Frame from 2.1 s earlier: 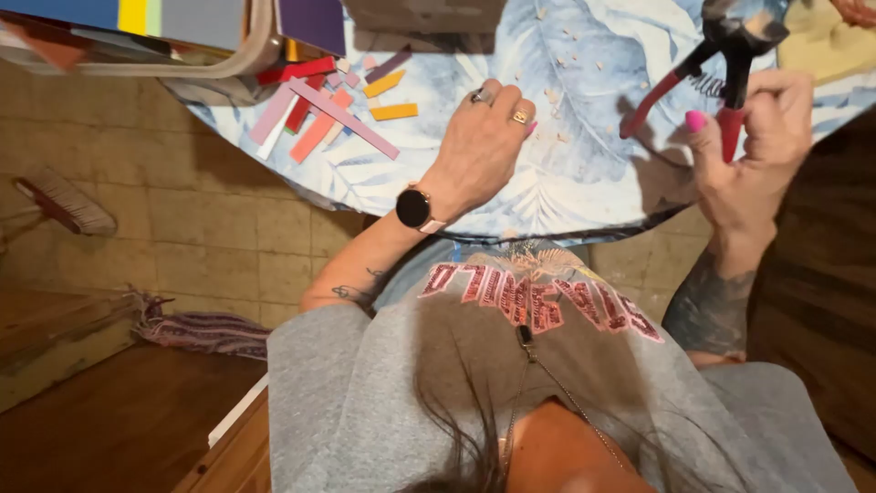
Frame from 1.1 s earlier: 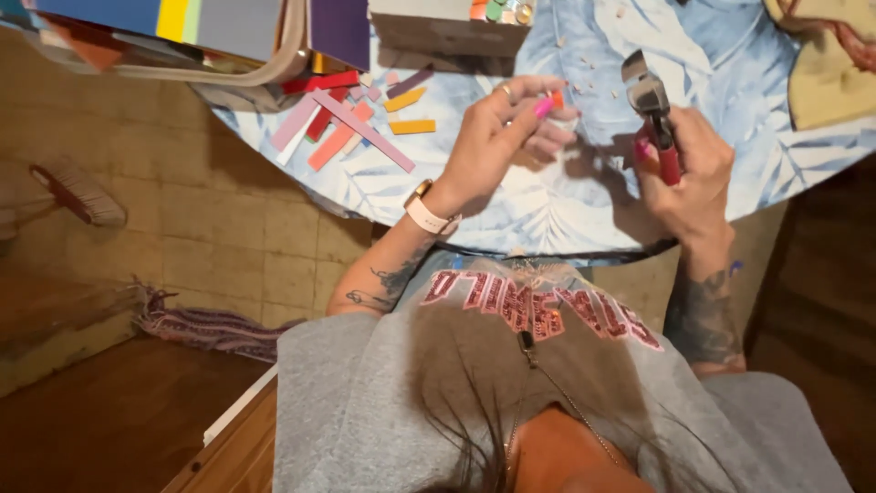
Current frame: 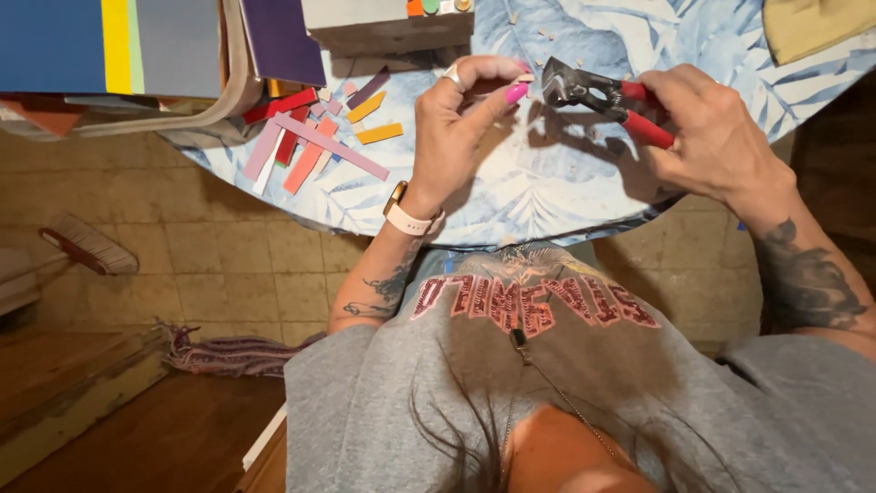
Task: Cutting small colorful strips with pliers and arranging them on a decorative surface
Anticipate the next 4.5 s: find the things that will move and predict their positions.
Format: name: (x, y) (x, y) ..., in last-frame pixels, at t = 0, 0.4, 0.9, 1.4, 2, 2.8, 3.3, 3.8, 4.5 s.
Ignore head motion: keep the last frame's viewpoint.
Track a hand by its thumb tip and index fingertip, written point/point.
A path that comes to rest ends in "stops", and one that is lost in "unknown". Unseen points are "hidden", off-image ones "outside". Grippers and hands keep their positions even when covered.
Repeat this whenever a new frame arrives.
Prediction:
red-handled tile nipper pliers: (612, 100) (606, 105) (603, 106) (606, 106) (602, 122) (599, 122) (601, 121) (605, 125) (608, 123)
small red tile piece: (526, 79) (533, 87) (532, 86) (532, 85) (531, 96) (527, 105) (530, 110) (531, 116) (531, 118)
left hand: (514, 90)/(520, 72) (521, 83)/(531, 69) (521, 82)/(526, 75) (510, 86)/(518, 109) (521, 94)/(506, 129) (515, 102)/(506, 128) (520, 103)/(508, 127) (521, 108)/(506, 133) (526, 109)/(508, 120)
right hand: (639, 132)/(640, 85) (639, 137)/(632, 91) (637, 144)/(623, 91) (609, 155)/(618, 108) (613, 162)/(610, 127) (615, 152)/(605, 111) (638, 152)/(613, 102) (636, 151)/(614, 121) (643, 151)/(620, 120)

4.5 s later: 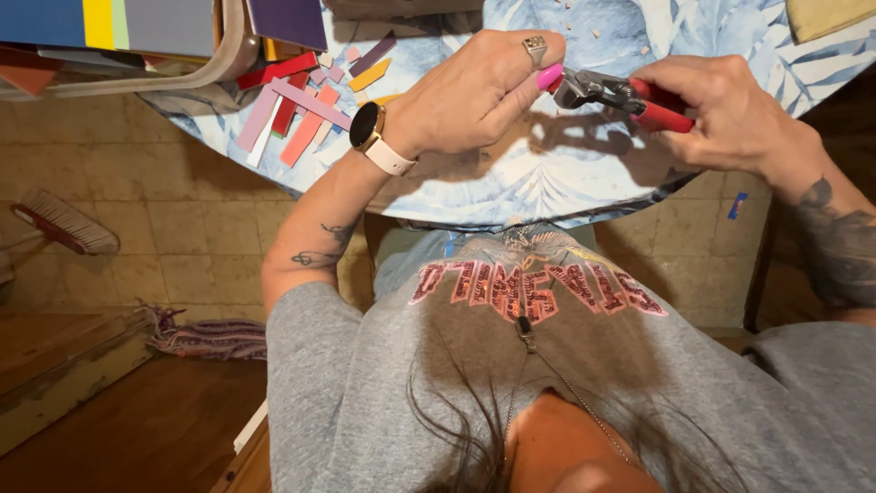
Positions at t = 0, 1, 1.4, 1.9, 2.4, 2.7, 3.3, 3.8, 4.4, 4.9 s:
red-handled tile nipper pliers: (623, 97) (617, 104) (608, 104) (611, 115) (615, 114) (612, 109) (611, 105) (612, 102) (616, 104) (620, 106)
small red tile piece: (556, 82) (543, 79) (524, 83) (522, 99) (532, 103) (532, 84) (536, 83) (538, 83) (547, 89) (550, 93)
left hand: (551, 71)/(529, 85) (531, 76)/(516, 98) (516, 86)/(505, 96) (514, 99)/(514, 105) (527, 100)/(507, 110) (527, 85)/(520, 102) (527, 80)/(513, 104) (527, 81)/(519, 113) (542, 84)/(542, 91) (543, 85)/(532, 100)
right hand: (658, 127)/(635, 94) (638, 146)/(611, 95) (619, 143)/(595, 110) (617, 149)/(595, 99) (635, 150)/(606, 102) (635, 142)/(608, 96) (627, 139)/(612, 90) (618, 152)/(627, 113) (642, 131)/(616, 82) (648, 131)/(623, 91)

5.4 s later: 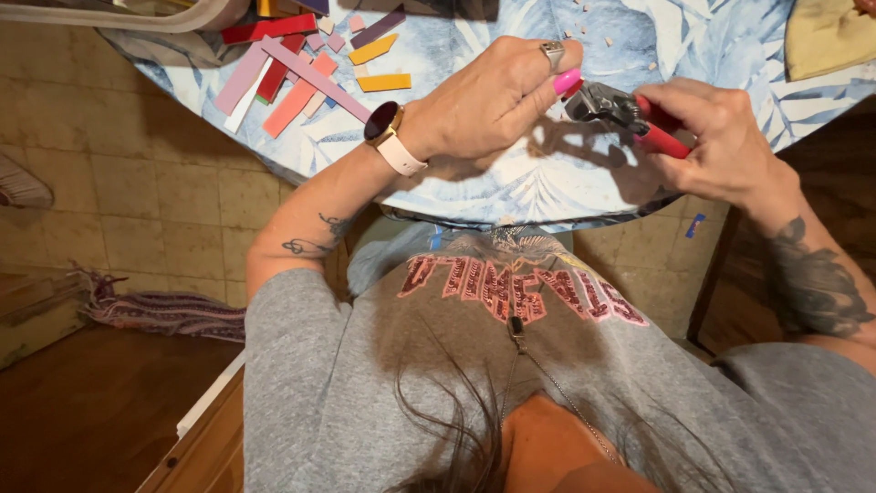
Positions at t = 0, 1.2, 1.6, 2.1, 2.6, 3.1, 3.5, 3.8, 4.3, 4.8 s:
left hand: (570, 80)/(547, 93) (561, 75)/(540, 99) (568, 77)/(547, 104) (571, 80)/(545, 111) (573, 75)/(551, 99) (565, 81)/(538, 99) (552, 79)/(529, 99) (550, 81)/(535, 103) (555, 79)/(530, 108) (555, 87)/(537, 102)
right hand: (655, 144)/(633, 104) (653, 145)/(628, 98) (654, 148)/(632, 100) (642, 141)/(641, 134) (651, 143)/(630, 89) (651, 144)/(628, 95) (644, 144)/(624, 96) (646, 146)/(622, 98) (648, 150)/(631, 100) (661, 148)/(625, 85)

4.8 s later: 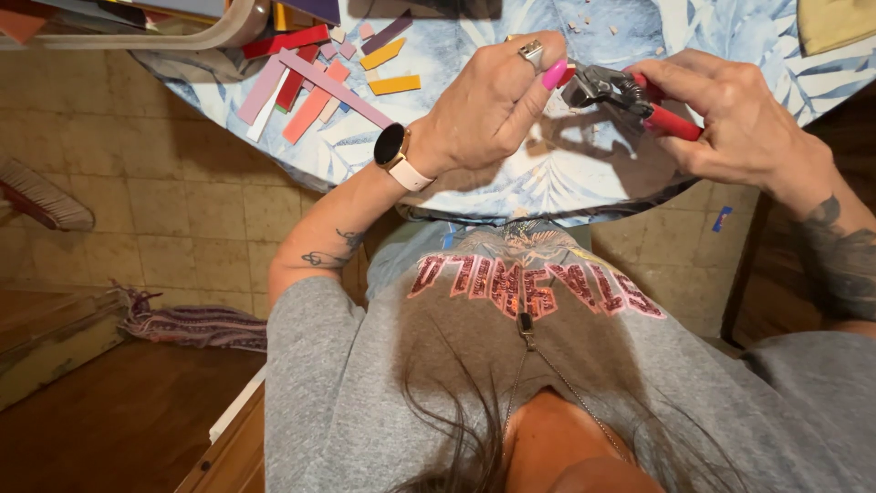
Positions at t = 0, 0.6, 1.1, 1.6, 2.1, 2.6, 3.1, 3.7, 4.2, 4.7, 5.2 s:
red-handled tile nipper pliers: (631, 97) (631, 94) (629, 93) (630, 96) (629, 96) (629, 91) (628, 95) (630, 107) (621, 119) stops
small red tile piece: (567, 74) (569, 65) (567, 68) (567, 71) (564, 77) (566, 67) (568, 74) (568, 89) (577, 104) (570, 93) (573, 87)
left hand: (556, 69)/(540, 88) (556, 67)/(539, 87) (552, 64)/(540, 92) (552, 64)/(537, 94) (554, 72)/(531, 93) (553, 64)/(542, 92) (555, 70)/(535, 96) (564, 75)/(535, 104) (577, 93)/(548, 108) (562, 83)/(536, 116) (564, 83)/(548, 116)
right hand: (672, 130)/(631, 70) (669, 126)/(638, 77) (663, 125)/(636, 72) (663, 130)/(637, 72) (673, 131)/(635, 71) (669, 122)/(634, 71) (672, 129)/(638, 73) (670, 141)/(632, 83) (665, 156)/(629, 96) (656, 149)/(629, 101) (652, 145)/(629, 95)

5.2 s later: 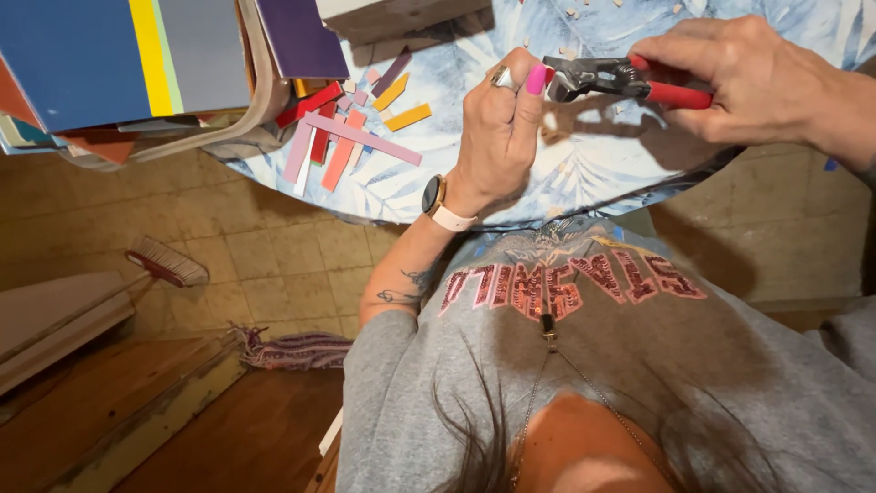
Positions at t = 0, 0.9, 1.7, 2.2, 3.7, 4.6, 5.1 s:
red-handled tile nipper pliers: (626, 79) (626, 88) (619, 83) (623, 89) (623, 102) (673, 83) (644, 80)
small red tile piece: (547, 75) (540, 87) (532, 88) (534, 89) (533, 111) (555, 130) (521, 126)
left hand: (534, 76)/(532, 108) (525, 86)/(525, 120) (519, 83)/(503, 120) (522, 85)/(501, 131) (522, 101)/(502, 117) (543, 126)/(531, 158) (522, 132)/(556, 149)
right hand: (672, 103)/(633, 57) (682, 106)/(656, 88) (658, 107)/(617, 53) (667, 103)/(631, 72) (667, 107)/(627, 82) (558, 141)/(590, 94) (544, 126)/(567, 94)

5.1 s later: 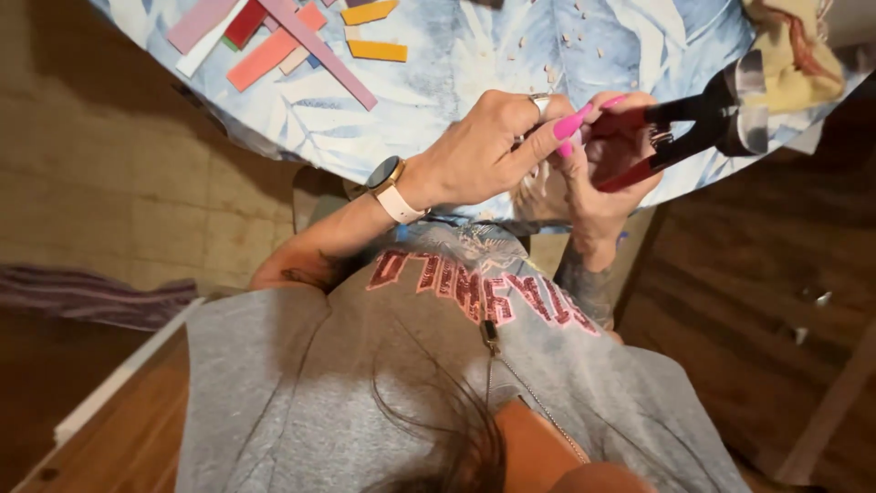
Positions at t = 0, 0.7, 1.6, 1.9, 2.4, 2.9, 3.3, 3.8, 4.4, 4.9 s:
red-handled tile nipper pliers: (680, 130) (604, 127) (595, 142) (594, 140) (592, 141) (589, 144) (645, 128) (627, 140) (614, 115) (613, 99)
small red tile piece: (568, 120) (531, 91) (550, 104) (552, 104) (550, 105) (551, 105) (562, 105) (562, 119) (563, 116) (545, 110)
left hand: (576, 126)/(572, 158) (524, 86)/(498, 123) (551, 94)/(524, 110) (551, 94)/(521, 110) (553, 98)/(527, 110) (554, 97)/(524, 117) (562, 97)/(556, 134) (559, 116)/(545, 161) (558, 118)/(522, 156) (538, 104)/(525, 138)
right hand: (566, 131)/(606, 110) (607, 169)/(594, 142) (612, 176)/(596, 124) (612, 171)/(598, 123) (612, 174)/(595, 126) (611, 175)/(589, 147) (573, 141)/(601, 116) (573, 148)/(578, 118) (560, 129)/(582, 95) (543, 119)/(579, 84)

